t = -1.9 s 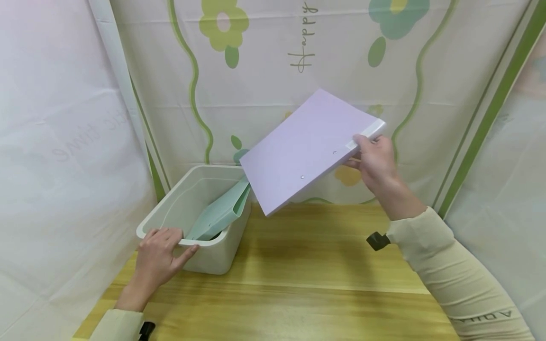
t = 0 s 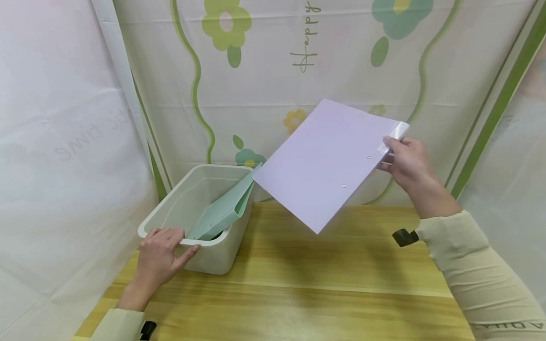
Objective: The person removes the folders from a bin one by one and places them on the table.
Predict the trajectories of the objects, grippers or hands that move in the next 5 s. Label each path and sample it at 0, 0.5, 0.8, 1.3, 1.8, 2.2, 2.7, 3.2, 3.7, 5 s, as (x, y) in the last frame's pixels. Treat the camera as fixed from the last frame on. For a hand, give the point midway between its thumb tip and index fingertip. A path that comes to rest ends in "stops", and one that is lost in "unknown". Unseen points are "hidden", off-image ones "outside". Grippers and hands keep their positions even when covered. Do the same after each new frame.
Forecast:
purple folder: (328, 162) (335, 168) (336, 175) (338, 187) (338, 196) (337, 203) (333, 211) (330, 216) (325, 221) (306, 231)
right hand: (386, 136) (393, 139) (394, 145) (391, 153) (391, 160) (389, 166) (383, 174) (379, 178) (372, 182) (348, 191)

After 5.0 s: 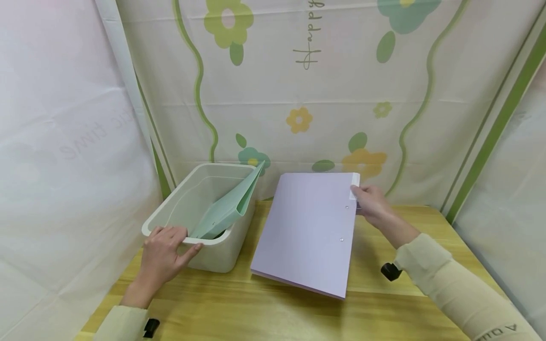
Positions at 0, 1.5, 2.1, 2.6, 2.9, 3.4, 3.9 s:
purple folder: (309, 231) (295, 235) (289, 239) (285, 241) (283, 243) stops
right hand: (352, 190) (336, 194) (328, 198) (322, 200) (320, 201) (318, 204) (318, 211)

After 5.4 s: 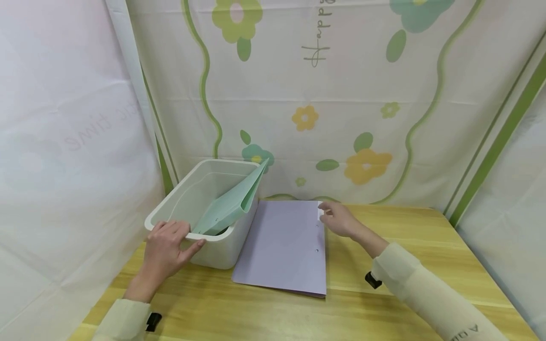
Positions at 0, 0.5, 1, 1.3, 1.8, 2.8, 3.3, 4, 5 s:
right hand: (320, 212) (317, 208) (304, 209) (296, 209) (280, 209) (254, 208) (246, 208) (239, 205) (225, 201)

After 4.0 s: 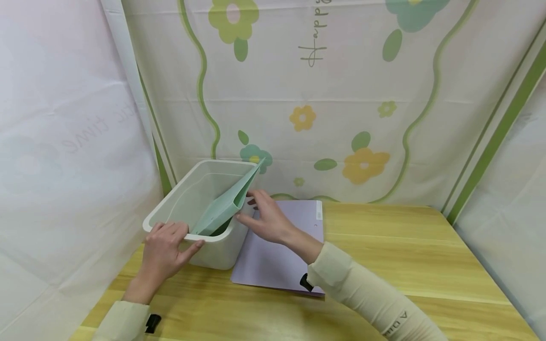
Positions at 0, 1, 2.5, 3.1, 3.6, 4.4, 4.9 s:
mint green folder: (225, 204) (219, 204) (220, 202) (219, 201) (221, 196) (225, 191) (227, 189)
right hand: (238, 206) (223, 201) (217, 197) (215, 193) (222, 186) (237, 181) (242, 177)

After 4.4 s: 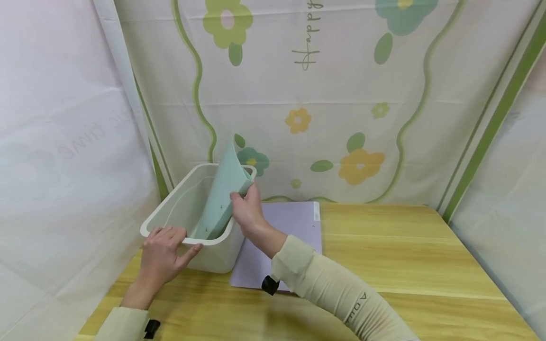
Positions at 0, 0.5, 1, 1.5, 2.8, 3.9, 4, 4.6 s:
mint green folder: (222, 194) (224, 192) (226, 188) (226, 184) (231, 176) (236, 171) stops
right hand: (233, 184) (238, 179) (245, 176) (248, 171) (256, 165) (268, 158) (269, 157) (273, 156)

